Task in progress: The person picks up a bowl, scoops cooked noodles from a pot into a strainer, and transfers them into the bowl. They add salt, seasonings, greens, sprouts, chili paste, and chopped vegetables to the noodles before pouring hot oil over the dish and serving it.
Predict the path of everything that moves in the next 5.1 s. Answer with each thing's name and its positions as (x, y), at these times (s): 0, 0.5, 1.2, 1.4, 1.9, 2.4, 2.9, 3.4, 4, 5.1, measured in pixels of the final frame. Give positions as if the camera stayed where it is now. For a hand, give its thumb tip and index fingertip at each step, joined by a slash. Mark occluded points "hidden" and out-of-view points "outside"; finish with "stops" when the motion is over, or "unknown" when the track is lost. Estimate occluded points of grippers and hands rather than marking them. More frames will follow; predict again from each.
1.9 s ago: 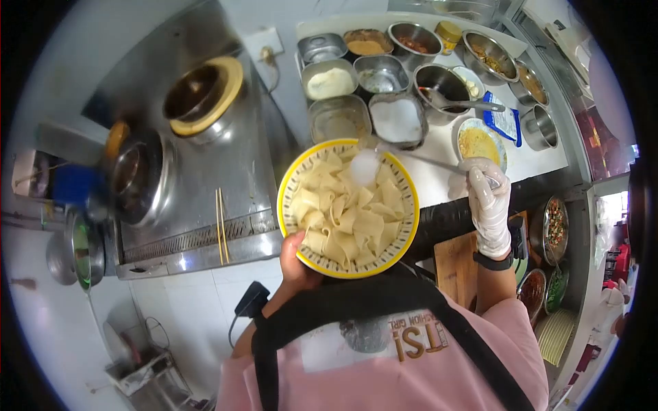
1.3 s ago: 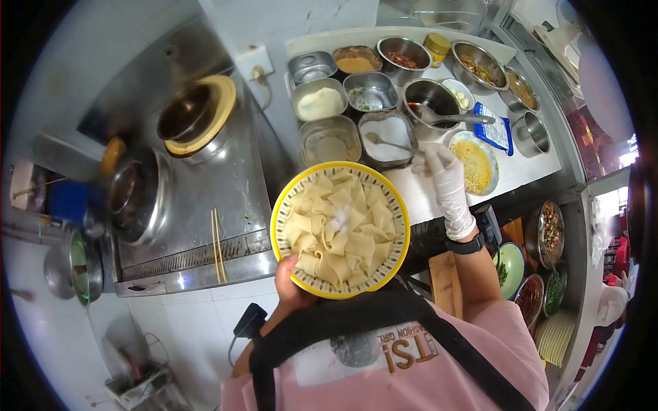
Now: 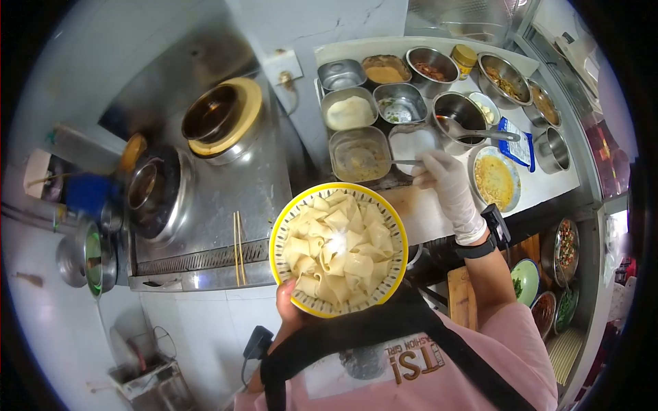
yellow-rimmed bowl of noodles: (338, 250) (347, 241) (346, 241) (348, 242) (360, 231) (385, 215) (392, 222) (398, 214) (401, 207) (409, 215)
small long-handled metal spoon: (391, 162) (368, 113) (383, 144) (435, 167) (462, 184) stops
steel sauce ladle: (477, 134) (477, 134) (477, 134) (477, 134) (477, 134) (481, 133) (482, 138) (482, 137) (511, 167) (510, 174)
left hand: (288, 281)/(306, 255) (301, 268)/(319, 246) (297, 267)/(319, 244) (302, 266)/(323, 246) (303, 266)/(327, 228) (329, 248)/(344, 210) (335, 256)/(350, 218) (345, 241)/(361, 207) (349, 232)/(366, 198) (359, 238)/(374, 205)
right hand: (427, 156)/(417, 158) (385, 114)/(380, 114) (444, 148)/(432, 141) (469, 177)/(462, 172) (512, 137)/(503, 143) (503, 126)/(494, 128) (499, 133)/(491, 133) (520, 147)/(511, 145) (540, 192)/(527, 181) (543, 182)/(528, 175)

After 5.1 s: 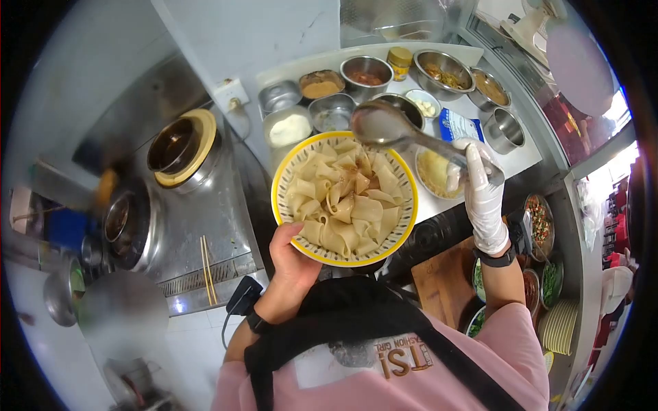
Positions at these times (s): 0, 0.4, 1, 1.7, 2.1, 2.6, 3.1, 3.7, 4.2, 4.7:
yellow-rimmed bowl of noodles: (344, 199) (352, 222) (382, 305) (441, 311) (450, 308) (450, 305) (450, 307) (442, 306) stops
steel sauce ladle: (427, 142) (417, 132) (428, 148) hidden hidden hidden hidden hidden hidden hidden
metal serving spoon: hidden hidden (493, 301) (502, 302) (500, 305) (497, 298) (480, 310) (498, 300) (499, 289) (499, 289)
left hand: (299, 222)/(314, 195) (306, 249)/(331, 228) (330, 309)/(359, 287) (418, 322)/(420, 301) (431, 314)/(434, 297) (430, 314)/(431, 298) (431, 315)/(432, 300) (420, 318)/(424, 296) (414, 318)/(420, 296) (423, 318)/(427, 296)
right hand: (468, 145)/(453, 143) (424, 125)/(419, 127) (500, 346)/(504, 341) (504, 305)/(504, 303) (507, 317)/(506, 314) (506, 314)/(505, 310) (492, 334)/(494, 323) (522, 310)/(515, 316) (537, 289)/(546, 274) (536, 282)/(536, 279)

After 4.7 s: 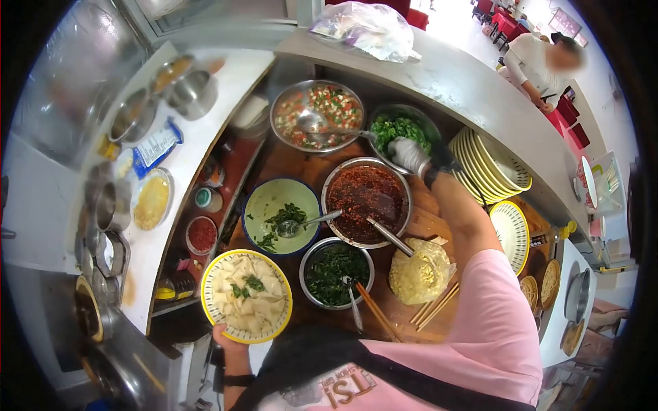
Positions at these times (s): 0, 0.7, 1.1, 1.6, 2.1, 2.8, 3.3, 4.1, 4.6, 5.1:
handful of chopped greens: (397, 144) (418, 141) (360, 168) (229, 307) (255, 290) (258, 291) (258, 293) (258, 296) (259, 293) (248, 300)
handful of bean sprouts: hidden hidden hidden hidden hidden hidden (423, 268) (220, 326) (245, 308) (234, 317)
chili-stained ladle: (387, 233) (387, 233) (387, 233) (387, 233) (387, 233) (387, 233) (387, 233) (387, 233) (389, 233) (391, 209)
right hand: (391, 155)/(390, 151) (424, 133)/(426, 131) (373, 156)/(364, 148) (228, 314)/(221, 301) (229, 324)/(223, 316) (445, 288)/(448, 285) (425, 270)/(425, 266) (239, 329)/(225, 314) (397, 256)/(413, 248) (401, 231)/(401, 213)

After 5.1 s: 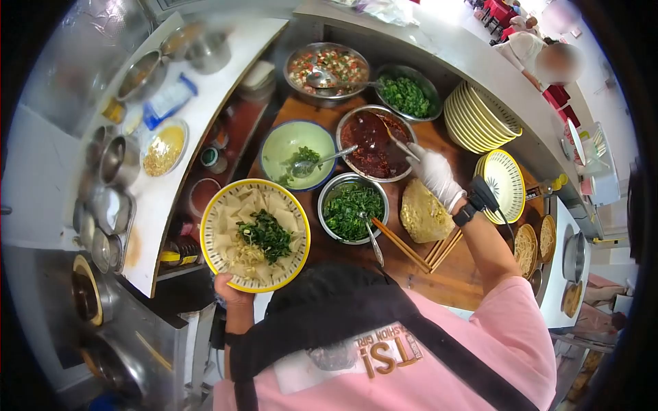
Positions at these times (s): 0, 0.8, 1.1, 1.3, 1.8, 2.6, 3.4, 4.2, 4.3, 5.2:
yellow-rimmed bowl of noodles: (255, 235) (279, 216) (283, 213) (287, 207) (305, 189) (335, 159) (278, 189) (280, 186) (281, 186) (290, 127)
handful of chopped greens: (266, 235) (291, 214) (295, 210) (299, 204) (323, 190) (364, 166) (303, 194) (305, 189) (305, 188) (317, 126)
handful of bean sprouts: (250, 256) (266, 237) (270, 234) (274, 227) (291, 208) (321, 176) (265, 217) (267, 212) (268, 211) (283, 145)
chili-stained ladle: (400, 145) (381, 164) (383, 167) (386, 166) (439, 128) (425, 130) (404, 155) stops
large steel serving ladle: (344, 84) (344, 84) (344, 84) (344, 84) (344, 84) (344, 84) (341, 83) (344, 63) (346, 76) (345, 70)
left hand: (228, 276)/(232, 242) (242, 262)/(248, 224) (246, 257)/(252, 219) (249, 249)/(255, 213) unknown
right hand: (412, 159)/(410, 144) (394, 176)/(391, 173) (400, 177)/(394, 176) (404, 177)/(398, 175) (466, 150)/(458, 147) (457, 159)/(444, 151) (358, 90)/(366, 90) (363, 70)/(368, 72) (360, 85)/(361, 87) (400, 93)/(395, 91)

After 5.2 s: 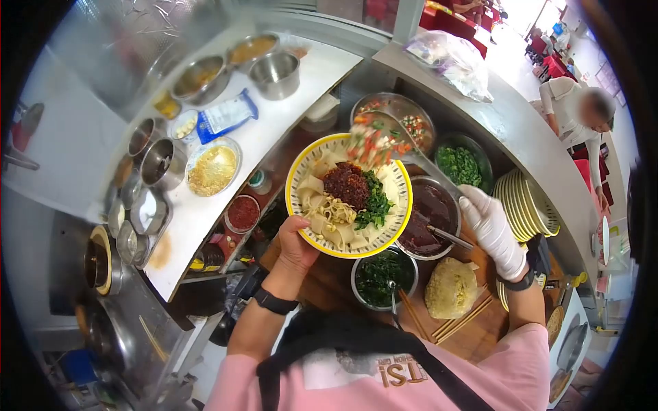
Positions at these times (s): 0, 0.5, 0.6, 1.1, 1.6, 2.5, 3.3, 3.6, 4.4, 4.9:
yellow-rimmed bowl of noodles: (349, 195) (306, 267) (279, 293) (178, 371) (147, 396) (131, 392) (120, 383) (118, 381) (107, 375) (123, 382)
handful of chopped greens: (375, 202) (335, 281) (308, 309) (193, 375) (150, 396) (132, 391) (121, 380) (118, 376) (105, 368) (125, 378)
handful of bean sprouts: (338, 213) (286, 288) (266, 319) (187, 388) (155, 408) (137, 402) (127, 392) (124, 390) (115, 382) (130, 395)
large steel serving ladle: (418, 159) (407, 155) (394, 156) hidden hidden hidden hidden hidden hidden hidden
oily metal ladle: hidden hidden hidden hidden (99, 339) (99, 335) (97, 336) (94, 334) (93, 362) (100, 342)
left hand: (305, 221)/(321, 194) (258, 307)/(271, 266) (242, 330)/(252, 292) (183, 403)/(176, 377) outside/(153, 404) outside/(136, 398) (130, 403)/(124, 389) (128, 401)/(122, 387) (116, 390)/(112, 379) (133, 404)/(127, 390)
right hand: (463, 200)/(458, 192) (428, 157)/(426, 162) (414, 155)/(415, 163) (177, 279)/(173, 276) (97, 341)/(101, 336) (100, 334)/(101, 334) (100, 335)/(102, 336) (98, 334)/(100, 334) (102, 368)/(98, 366) (101, 341)/(104, 342)

